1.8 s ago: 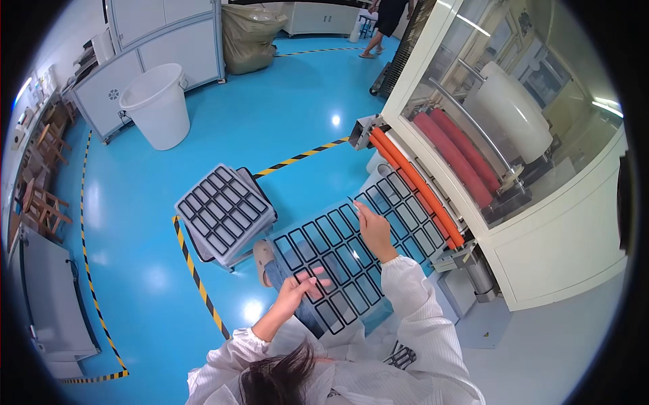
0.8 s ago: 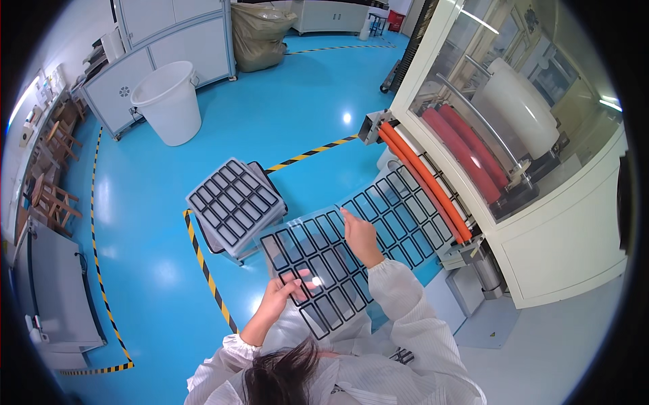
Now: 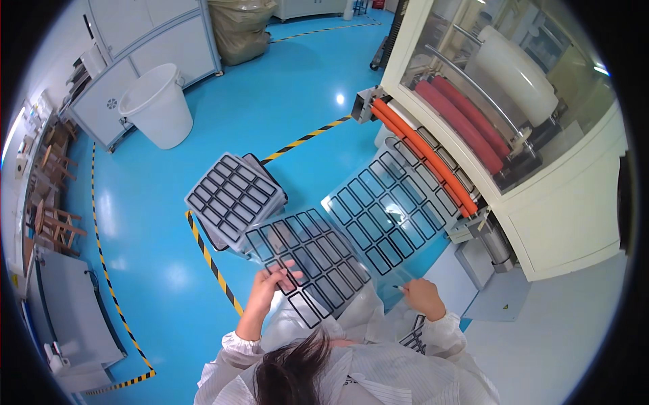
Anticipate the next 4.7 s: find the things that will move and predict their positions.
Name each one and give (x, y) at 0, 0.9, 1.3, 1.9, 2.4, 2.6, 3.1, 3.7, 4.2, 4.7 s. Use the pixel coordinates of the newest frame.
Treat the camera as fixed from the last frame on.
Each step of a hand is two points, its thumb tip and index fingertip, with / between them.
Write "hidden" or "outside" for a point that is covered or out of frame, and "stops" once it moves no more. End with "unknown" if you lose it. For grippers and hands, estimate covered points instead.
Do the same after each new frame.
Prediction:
small white-handled knife: (401, 289) (421, 295) (400, 202) (356, 179) (368, 220) (395, 264) (413, 273) (411, 286) (421, 242) (379, 177)
stack of clear sheets with black frames: (307, 265) (357, 235) (351, 237) (338, 247) (328, 256) (325, 255) (313, 254) (334, 241) (357, 233) (347, 239)
left hand: (284, 272)/(293, 264) (342, 239)/(348, 231) (332, 247)/(339, 239) (318, 255)/(327, 250) (305, 264)/(315, 258) (297, 263)/(307, 258) (285, 263)/(295, 257) (316, 241)/(324, 237) (346, 245)/(348, 235) (336, 254)/(340, 242)
right hand: (405, 291)/(405, 290) (428, 292)/(421, 293) (409, 213)/(407, 201) (361, 187)/(357, 179) (376, 230)/(372, 224) (404, 271)/(400, 264) (422, 280)/(418, 282) (423, 289)/(416, 293) (429, 250)/(423, 242) (382, 186)/(378, 174)

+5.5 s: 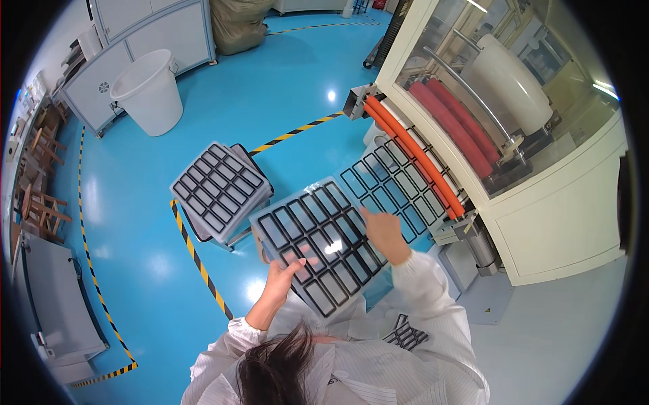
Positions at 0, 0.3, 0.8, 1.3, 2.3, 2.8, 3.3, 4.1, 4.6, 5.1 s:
small white-handled knife: (362, 210) (411, 279) (405, 262) (408, 262) (371, 170) (352, 169) (355, 198) (406, 263) (411, 274) (394, 174)
stack of clear sheets with black frames: (319, 245) (312, 244) (305, 247) (315, 243) (343, 225) (329, 236) (320, 245) (314, 233) (364, 213) (356, 214)
left hand: (301, 262)/(306, 250) (291, 263)/(296, 250) (284, 264)/(287, 253) (308, 245)/(314, 240) (330, 244)/(332, 238) (317, 251)/(319, 244) (304, 262)/(306, 248) (305, 248)/(308, 233) (349, 222)/(351, 225) (341, 232)/(342, 233)
right hand: (371, 221)/(364, 211) (418, 283)/(412, 278) (411, 266)/(403, 268) (414, 266)/(403, 267) (378, 180)/(373, 169) (359, 180)/(353, 168) (368, 211)/(359, 200) (415, 267)/(406, 268) (422, 276)/(416, 275) (399, 183)/(397, 172)

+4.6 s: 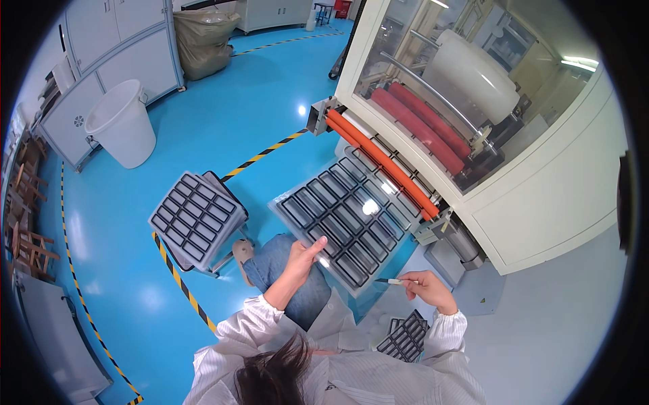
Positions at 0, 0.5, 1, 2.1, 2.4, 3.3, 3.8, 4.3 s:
small white-handled knife: (393, 281) (365, 185) (336, 174) (392, 286) (395, 270) (377, 270) (388, 240) (353, 175)
stack of clear sheets with black frames: (337, 228) (330, 230) (315, 241) (284, 250) (219, 216) (199, 216) stops
stack of clear sheets with black frames: hidden hidden (366, 194) (366, 194) (366, 194) (366, 194) (349, 220) (331, 235)
left hand: (324, 238)/(327, 240) (317, 249)/(319, 249) (306, 259)/(306, 262) (258, 261)/(262, 251) (209, 227)/(213, 227) (227, 219)/(228, 212) (328, 232)/(334, 224) (317, 244)/(324, 237)
right hand: (405, 282)/(398, 281) (371, 194)/(368, 183) (344, 182)/(339, 173) (403, 288)/(398, 287) (401, 272)/(395, 273) (388, 270)/(380, 274) (396, 244)/(391, 243) (359, 181)/(355, 172)

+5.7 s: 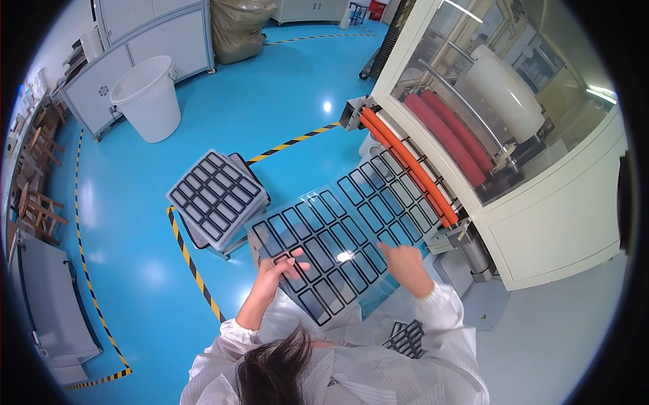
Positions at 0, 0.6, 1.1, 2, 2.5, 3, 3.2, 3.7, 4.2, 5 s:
small white-handled knife: (380, 245) (392, 294) (402, 239) (364, 170) (350, 177) (351, 196) (382, 248) (383, 299) (397, 275) (373, 166)
stack of clear sheets with black frames: (317, 254) (360, 226) (360, 217) (332, 232) (316, 241) (308, 251) (303, 253) (332, 233) (366, 215) (340, 233)
left hand: (290, 260)/(300, 253) (331, 229)/(338, 224) (342, 227)/(347, 219) (320, 245)/(325, 238) (307, 252)/(315, 242) (298, 255)/(306, 247) (289, 262)/(296, 254) (314, 240)/(322, 232) (347, 224)/(350, 226) (331, 238)/(334, 230)
right hand: (392, 256)/(382, 247) (405, 297)/(396, 293) (412, 248)/(406, 237) (369, 180)/(366, 169) (357, 186)/(352, 176) (360, 207)/(353, 199) (387, 256)/(378, 248) (399, 301)/(392, 297) (408, 279)/(404, 275) (378, 176)/(376, 166)

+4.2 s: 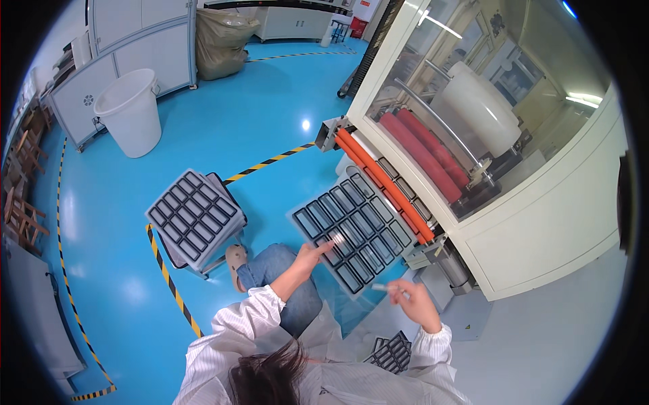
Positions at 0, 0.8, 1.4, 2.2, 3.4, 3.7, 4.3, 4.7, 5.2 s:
small white-handled knife: (380, 288) (353, 186) (338, 191) (384, 280) (387, 260) (383, 207) (351, 188) (338, 191) (339, 211)
stack of clear sheets with black frames: (350, 233) (329, 247) (316, 257) (302, 268) (327, 253) (331, 254) (325, 250) (317, 255) (309, 262)
left hand: (329, 242)/(331, 244) (314, 256)/(316, 248) (300, 265)/(304, 256) (278, 277)/(284, 267) (314, 262)/(318, 256) (313, 264)/(315, 260) (310, 261)/(312, 259) (301, 263)/(305, 259) (288, 272)/(293, 262)
right hand: (391, 291)/(387, 287) (358, 195)/(356, 185) (344, 202)/(341, 190) (395, 290)/(385, 280) (400, 268)/(394, 256) (389, 212)/(386, 203) (355, 195)/(352, 185) (343, 199)/(338, 190) (347, 219)/(341, 212)

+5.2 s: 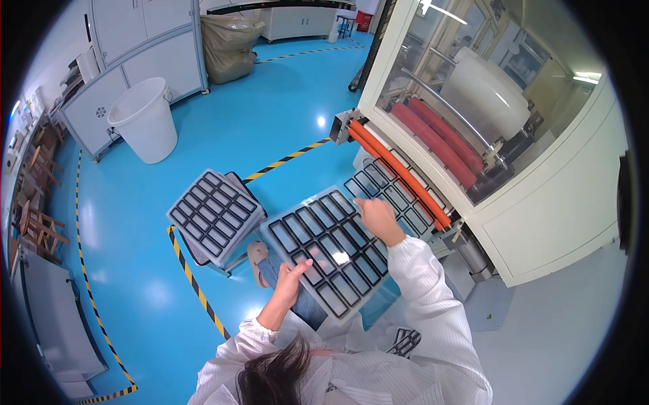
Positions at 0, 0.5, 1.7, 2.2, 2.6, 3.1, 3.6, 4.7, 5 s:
small white-handled knife: (356, 200) (405, 287) (395, 267) (386, 278) (383, 286) (385, 292) (349, 200) (357, 258) (387, 289)
stack of clear sheets with black frames: (328, 251) (299, 249) (210, 212) (213, 215) (212, 211) stops
clear sheet with black frames: (398, 197) (398, 197) (398, 197) (398, 197) (398, 197) (338, 238) (316, 255) (297, 271) (288, 273)
left hand: (308, 263)/(313, 253) (273, 256)/(280, 249) (189, 231)/(183, 224) (184, 224)/(180, 220) (182, 219)/(176, 215) (275, 253)/(294, 236) (305, 270)/(308, 251) (280, 284)/(283, 268) (265, 288)/(270, 270)
right hand: (365, 209)/(358, 202) (415, 289)/(412, 291) (404, 268)/(397, 274) (396, 277)/(389, 284) (391, 285)/(383, 292) (395, 289)/(386, 296) (355, 208)/(353, 198) (370, 270)/(360, 258) (396, 290)/(392, 290)

